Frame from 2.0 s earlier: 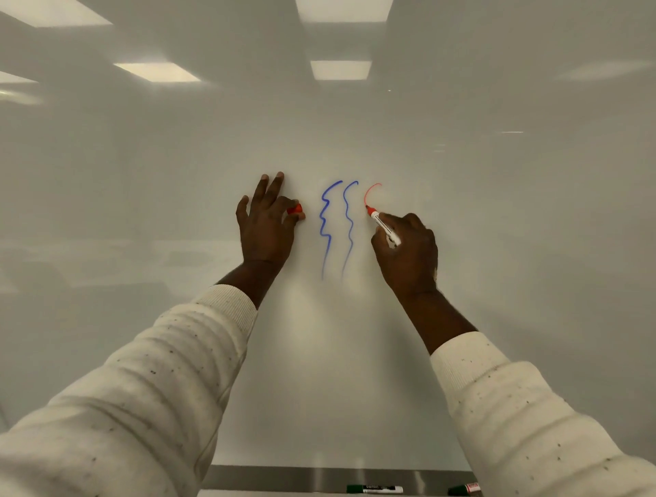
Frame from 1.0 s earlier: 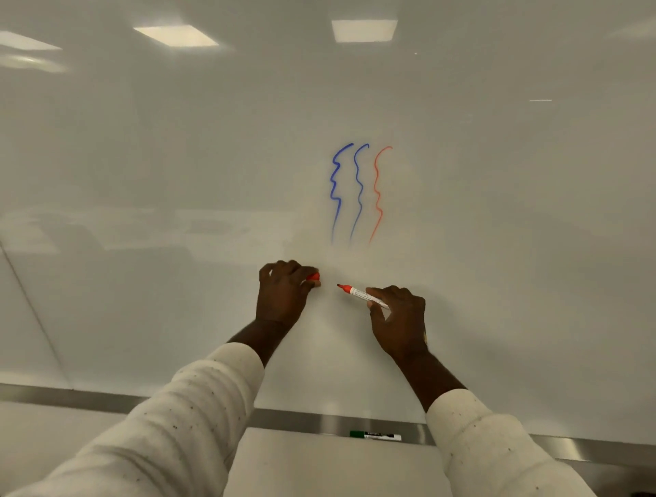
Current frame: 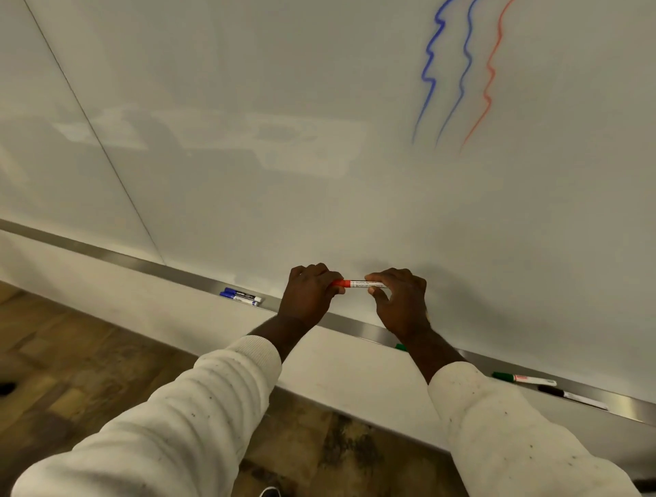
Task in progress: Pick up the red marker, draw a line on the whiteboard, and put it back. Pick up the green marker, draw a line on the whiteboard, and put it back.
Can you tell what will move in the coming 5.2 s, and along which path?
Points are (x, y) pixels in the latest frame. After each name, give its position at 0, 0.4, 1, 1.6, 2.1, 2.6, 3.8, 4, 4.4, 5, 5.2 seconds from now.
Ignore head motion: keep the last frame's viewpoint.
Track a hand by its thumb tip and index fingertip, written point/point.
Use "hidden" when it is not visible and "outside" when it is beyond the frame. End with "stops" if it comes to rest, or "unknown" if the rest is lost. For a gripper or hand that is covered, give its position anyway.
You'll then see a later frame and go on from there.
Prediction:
red marker: (359, 284) (309, 282) (257, 281) (246, 288) (253, 291) (287, 300) (297, 304) stops
green marker with black label: (402, 347) (402, 347) (402, 347) (402, 347) (402, 347) (402, 347) (415, 352) (416, 354) (419, 352) (424, 324) (424, 301)
pair of blue markers: (241, 296) (241, 296) (241, 296) (242, 293) (250, 296) (285, 305) (293, 309) stops
left hand: (339, 288)/(337, 282) (289, 283)/(291, 283) (235, 273)/(241, 271) (223, 286)/(230, 280) (231, 290)/(237, 286) (266, 296)/(272, 298) (397, 344)/(401, 337) (399, 346)/(404, 341) (407, 346)/(407, 343) (409, 315)/(407, 318) (404, 293)/(403, 299)
right hand: (371, 291)/(366, 279) (319, 287)/(312, 278) (270, 288)/(271, 284) (261, 295)/(263, 292) (268, 304)/(270, 298) (306, 311)/(308, 305) (433, 360)/(428, 347) (435, 361)/(428, 350) (436, 359)/(428, 349) (417, 321)/(425, 320) (416, 296)/(425, 302)

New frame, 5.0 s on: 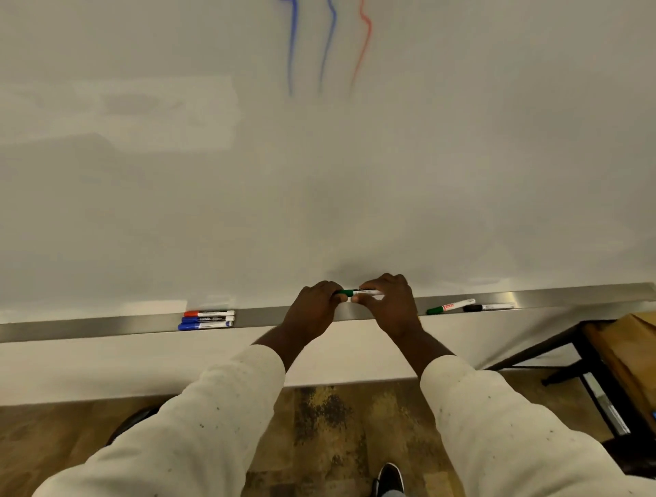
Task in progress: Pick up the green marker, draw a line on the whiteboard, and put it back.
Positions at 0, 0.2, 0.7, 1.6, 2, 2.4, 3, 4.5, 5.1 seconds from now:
green marker with black label: (358, 293) (352, 274) (361, 141) outside outside outside outside (369, 173) (357, 244)
left hand: (340, 291)/(339, 295) (330, 273)/(331, 279) (327, 144)/(328, 146) outside outside outside outside (319, 185)/(313, 170) (326, 259)/(321, 250)
right hand: (350, 295)/(358, 291) (343, 273)/(353, 275) (353, 129)/(372, 147) outside outside outside outside (391, 187)/(383, 167) (379, 254)/(370, 239)

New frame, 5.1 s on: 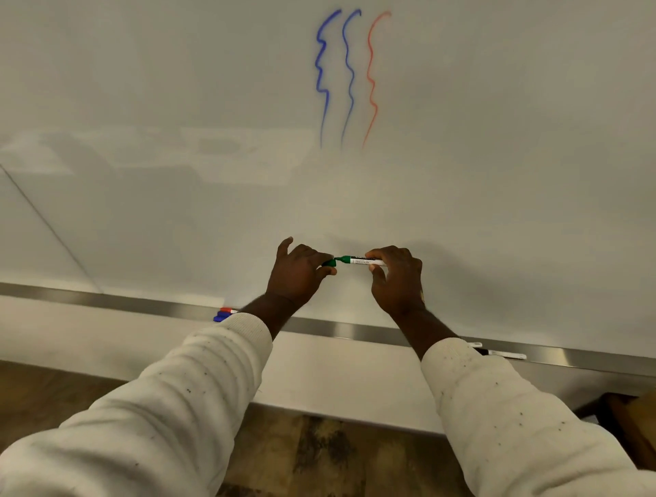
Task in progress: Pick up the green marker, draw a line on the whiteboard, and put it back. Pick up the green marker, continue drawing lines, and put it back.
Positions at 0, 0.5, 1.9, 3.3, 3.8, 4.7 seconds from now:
green marker with black label: (359, 261) (340, 305) (157, 350) hidden hidden hidden
left hand: (331, 268)/(329, 261) (320, 312)/(318, 308) (134, 356)/(138, 354) (148, 360)/(142, 337) (267, 376)/(255, 343) (419, 361)/(409, 334)
right hand: (374, 270)/(368, 257) (353, 310)/(345, 300) (165, 350)/(165, 343) (172, 360)/(188, 330) (279, 376)/(293, 342) (442, 364)/(452, 347)

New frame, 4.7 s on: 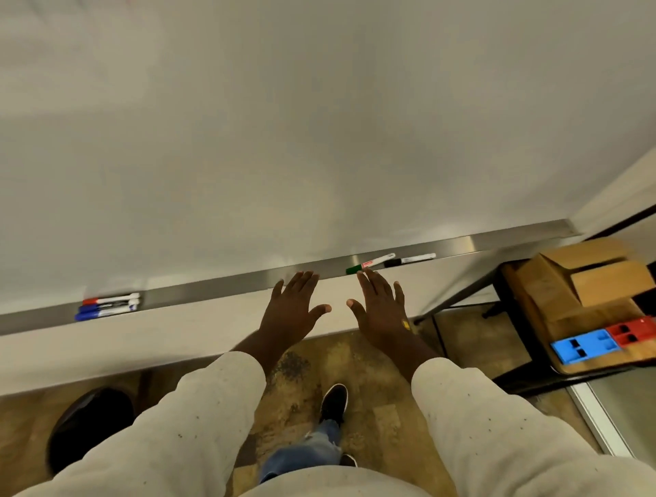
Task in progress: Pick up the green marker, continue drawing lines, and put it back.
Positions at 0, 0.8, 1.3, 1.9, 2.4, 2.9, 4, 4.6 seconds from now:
green marker with red label: (370, 263) (374, 261) (362, 259) (321, 282) (272, 259) (157, 122) outside outside
left hand: (330, 301)/(316, 272) (360, 271)/(351, 267) (347, 262)/(343, 261) (310, 281)/(312, 282) (248, 261)/(245, 264) (4, 87)/outside outside outside
right hand: (354, 297)/(363, 273) (374, 278)/(373, 258) (361, 268)/(361, 252) (320, 285)/(320, 280) (267, 262)/(276, 256) (166, 142)/(161, 119) outside outside

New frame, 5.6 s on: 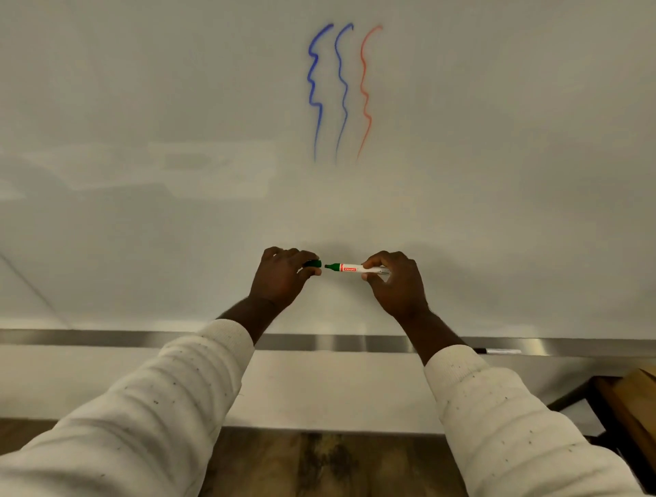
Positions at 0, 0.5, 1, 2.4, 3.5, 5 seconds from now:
green marker with red label: (356, 268) (350, 323) (321, 351) (120, 399) hidden hidden
left hand: (317, 269)/(315, 262) (326, 327)/(324, 320) (301, 359)/(297, 355) (97, 412)/(98, 407) (84, 405)/(71, 382) (365, 383)/(347, 339)
right hand: (363, 277)/(364, 269) (364, 327)/(362, 319) (333, 354)/(329, 343) (134, 397)/(131, 390) (96, 405)/(117, 363) (379, 380)/(402, 345)

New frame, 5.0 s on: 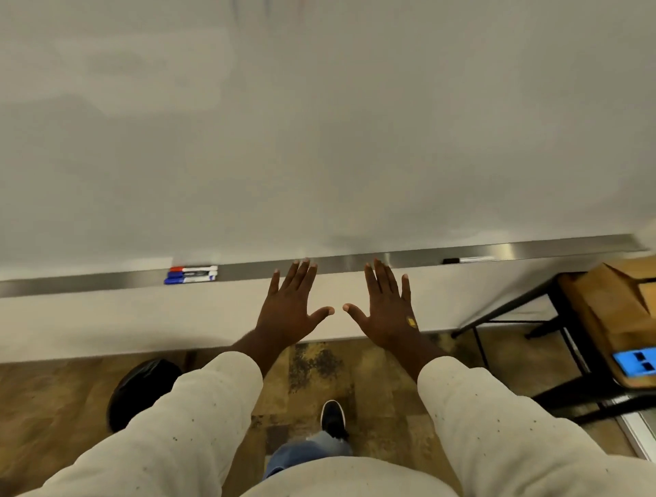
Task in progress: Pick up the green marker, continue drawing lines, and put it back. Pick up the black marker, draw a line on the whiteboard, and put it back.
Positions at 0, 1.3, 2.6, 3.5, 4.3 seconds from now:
black marker: (468, 259) (487, 247) (404, 258) (281, 263) (281, 146)
left hand: (334, 305)/(314, 262) (461, 270)/(457, 254) (387, 265)/(386, 266) (281, 264)/(282, 267) (248, 146)/(240, 142)
right hand: (349, 301)/(373, 263) (485, 265)/(476, 252) (395, 265)/(392, 262) (297, 266)/(299, 267) (300, 159)/(296, 145)

